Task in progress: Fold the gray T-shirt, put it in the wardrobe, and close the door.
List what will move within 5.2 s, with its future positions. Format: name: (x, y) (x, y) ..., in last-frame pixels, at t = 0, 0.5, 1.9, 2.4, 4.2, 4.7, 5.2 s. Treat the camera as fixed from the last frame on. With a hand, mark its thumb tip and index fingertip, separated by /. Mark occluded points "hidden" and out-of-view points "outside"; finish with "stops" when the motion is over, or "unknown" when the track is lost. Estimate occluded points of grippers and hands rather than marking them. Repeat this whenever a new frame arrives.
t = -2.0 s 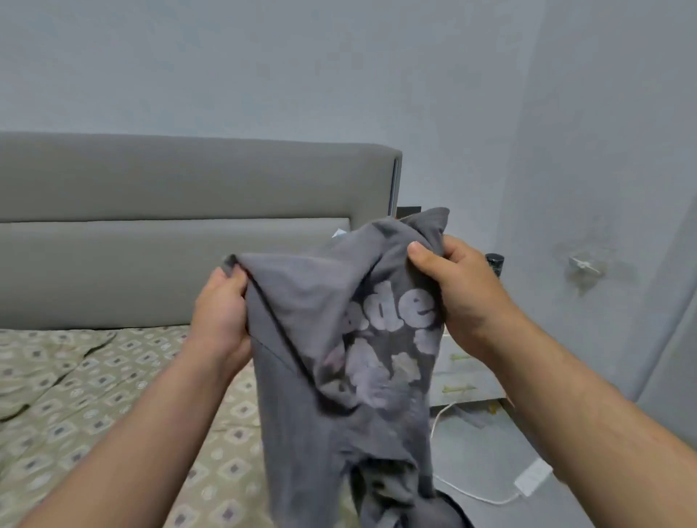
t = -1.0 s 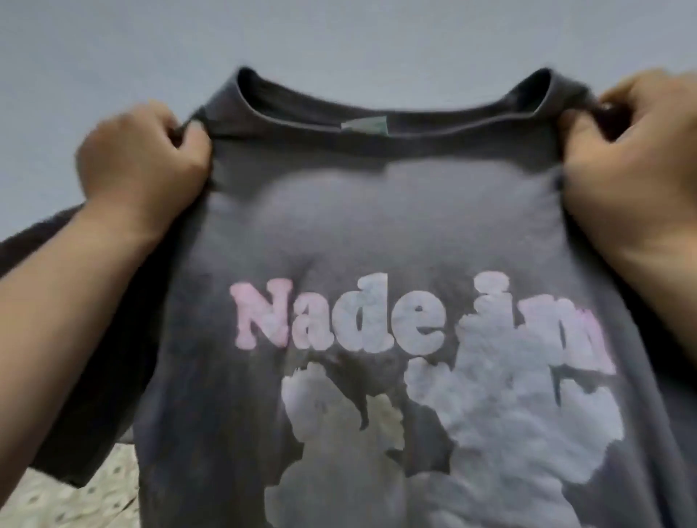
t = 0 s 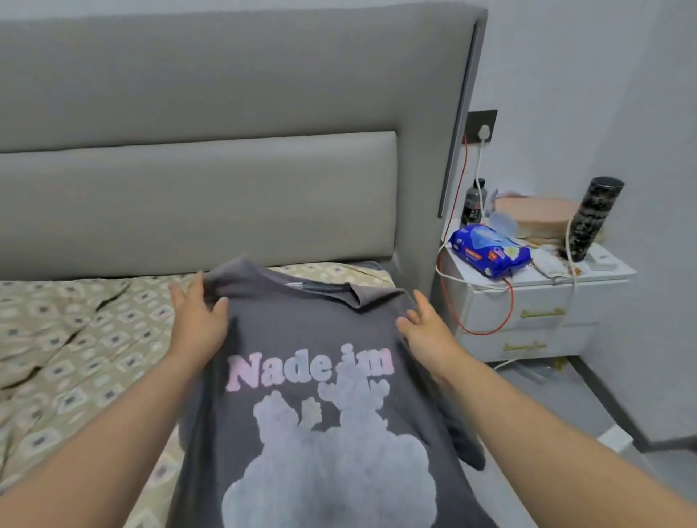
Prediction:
gray printed T-shirt: (321, 408) (320, 413) (313, 428) (312, 430) (312, 444) (312, 493) outside
left hand: (222, 300)/(209, 282) (333, 451)/(314, 429) (258, 393)/(251, 388) (215, 373)/(224, 383) (275, 474)/(260, 445) unknown
right hand: (399, 319)/(405, 291) (435, 402)/(423, 424) (365, 402)/(366, 391) (364, 402)/(367, 390) (412, 475)/(409, 434) unknown

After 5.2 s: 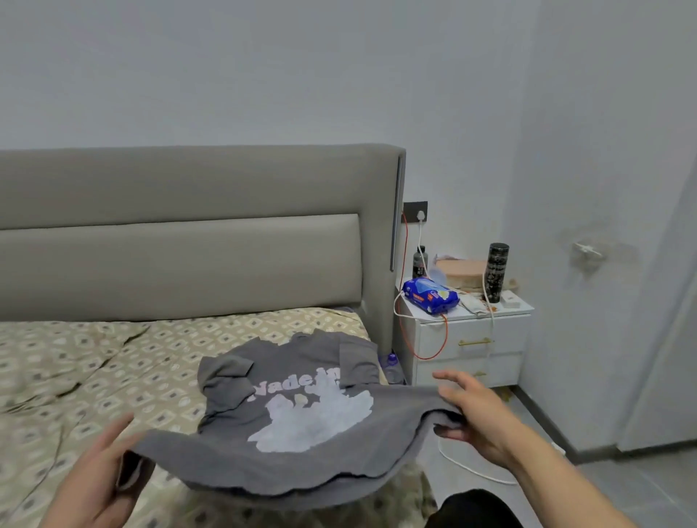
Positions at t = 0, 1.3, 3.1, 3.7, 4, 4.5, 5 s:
gray printed T-shirt: (300, 430) (273, 443) (272, 366) (279, 454) (281, 460) (277, 459) (275, 454)
left hand: (157, 421)/(144, 404) (72, 385)/(94, 384) (129, 308)/(146, 301) (207, 490)/(186, 487) (181, 481)/(143, 490) (150, 451)/(150, 457) (314, 475)/(301, 437)
right hand: (440, 395)/(430, 382) (444, 338)/(447, 343) (403, 288)/(389, 291) (395, 454)/(397, 451) (381, 451)/(390, 457) (380, 461)/(371, 456) (365, 466)/(367, 460)

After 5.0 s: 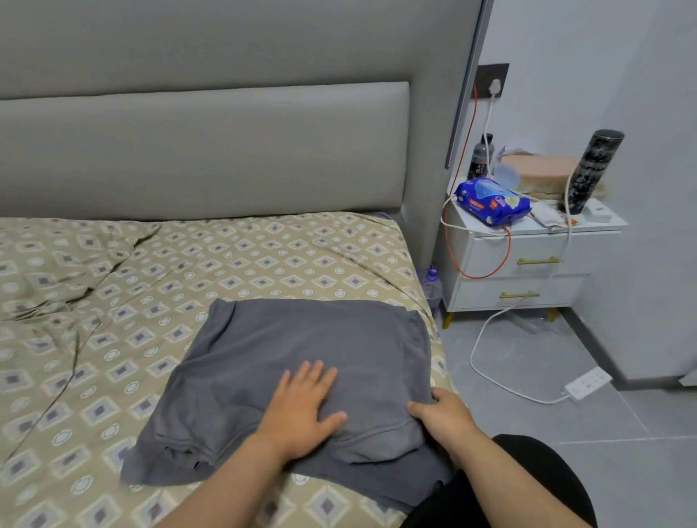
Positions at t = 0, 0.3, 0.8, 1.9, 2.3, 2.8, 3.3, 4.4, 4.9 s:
gray printed T-shirt: (305, 386) (299, 384) (284, 386) (279, 426) (298, 439) (336, 448) (326, 365) (334, 361) (337, 370)
left hand: (351, 418)/(333, 367) (384, 400)/(377, 377) (372, 371)/(374, 366) (277, 472)/(284, 464) (266, 449)/(291, 447) outside/(330, 506) (253, 364)/(268, 357) (314, 407)/(301, 409) (308, 385)/(305, 388)
right hand: (409, 407)/(411, 399) (400, 412)/(395, 377) (393, 414)/(380, 392) (349, 447)/(358, 449) (335, 421)/(320, 412) (398, 483)/(374, 466) (384, 344)/(385, 317) (386, 381)/(379, 396) (386, 393)/(379, 417)

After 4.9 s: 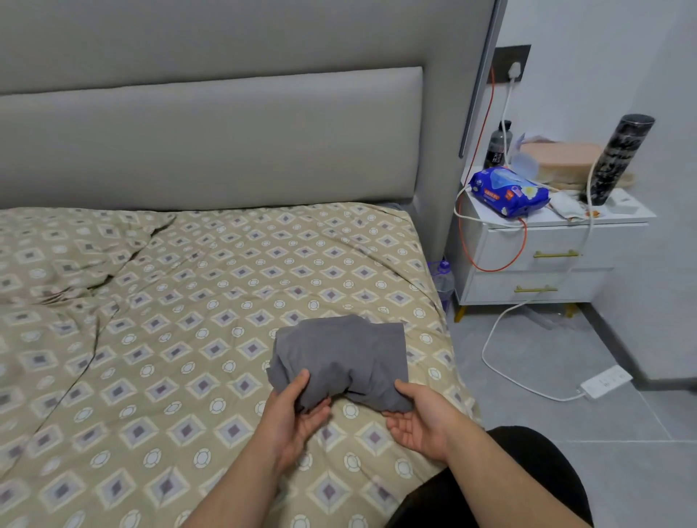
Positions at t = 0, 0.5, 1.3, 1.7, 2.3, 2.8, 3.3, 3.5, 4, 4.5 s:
gray printed T-shirt: (342, 359) (350, 384) (471, 324) outside outside hidden hidden hidden hidden hidden
left hand: (312, 374)/(309, 376) (305, 412)/(299, 405) (400, 315)/(403, 296) outside outside unknown
right hand: (390, 384)/(382, 407) (414, 406)/(416, 405) (522, 352)/(508, 320) outside outside unknown

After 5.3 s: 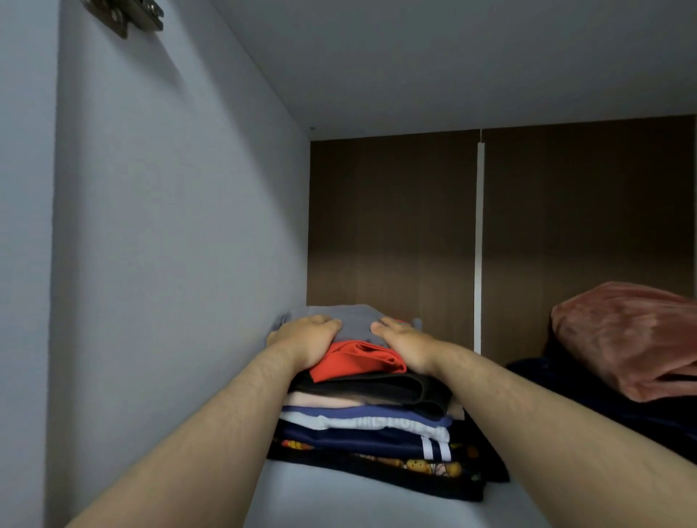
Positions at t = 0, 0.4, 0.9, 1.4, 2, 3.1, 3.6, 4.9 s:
white wardrobe door: (26, 294) (26, 294) (26, 294) (26, 294) (26, 294) outside outside outside
left hand: (336, 319)/(331, 323) (314, 334)/(296, 321) outside/(360, 513) unknown
right hand: (370, 320)/(378, 317) (413, 355)/(410, 352) outside/(621, 516) unknown

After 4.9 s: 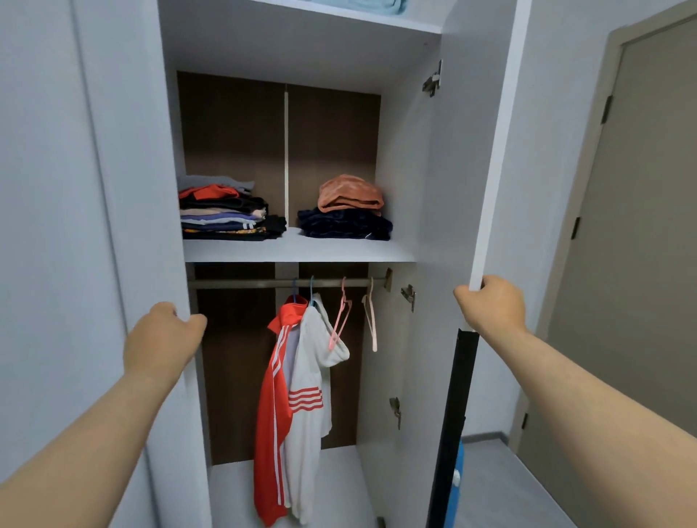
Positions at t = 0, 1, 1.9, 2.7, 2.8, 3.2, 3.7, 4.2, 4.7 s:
white wardrobe door: (142, 267) (184, 256) (197, 208) (197, 198) (197, 198) (196, 193) (195, 200) (196, 212) (195, 213)
white wardrobe door with black handle: (452, 267) (368, 242) (362, 209) (355, 205) (355, 205) (357, 199) (358, 203) (358, 213) (358, 215)
left hand: (190, 317)/(176, 334) (255, 295)/(240, 313) (242, 284)/(239, 240) (253, 292)/(246, 250) (253, 291)/(246, 250) (254, 290)/(248, 249) (252, 294)/(247, 253) stops
right hand: (469, 293)/(480, 300) (324, 275)/(360, 244) (345, 282)/(336, 239) (320, 281)/(326, 241) (319, 280)/(326, 242) (321, 280)/(326, 247) (323, 282)/(327, 251) stops

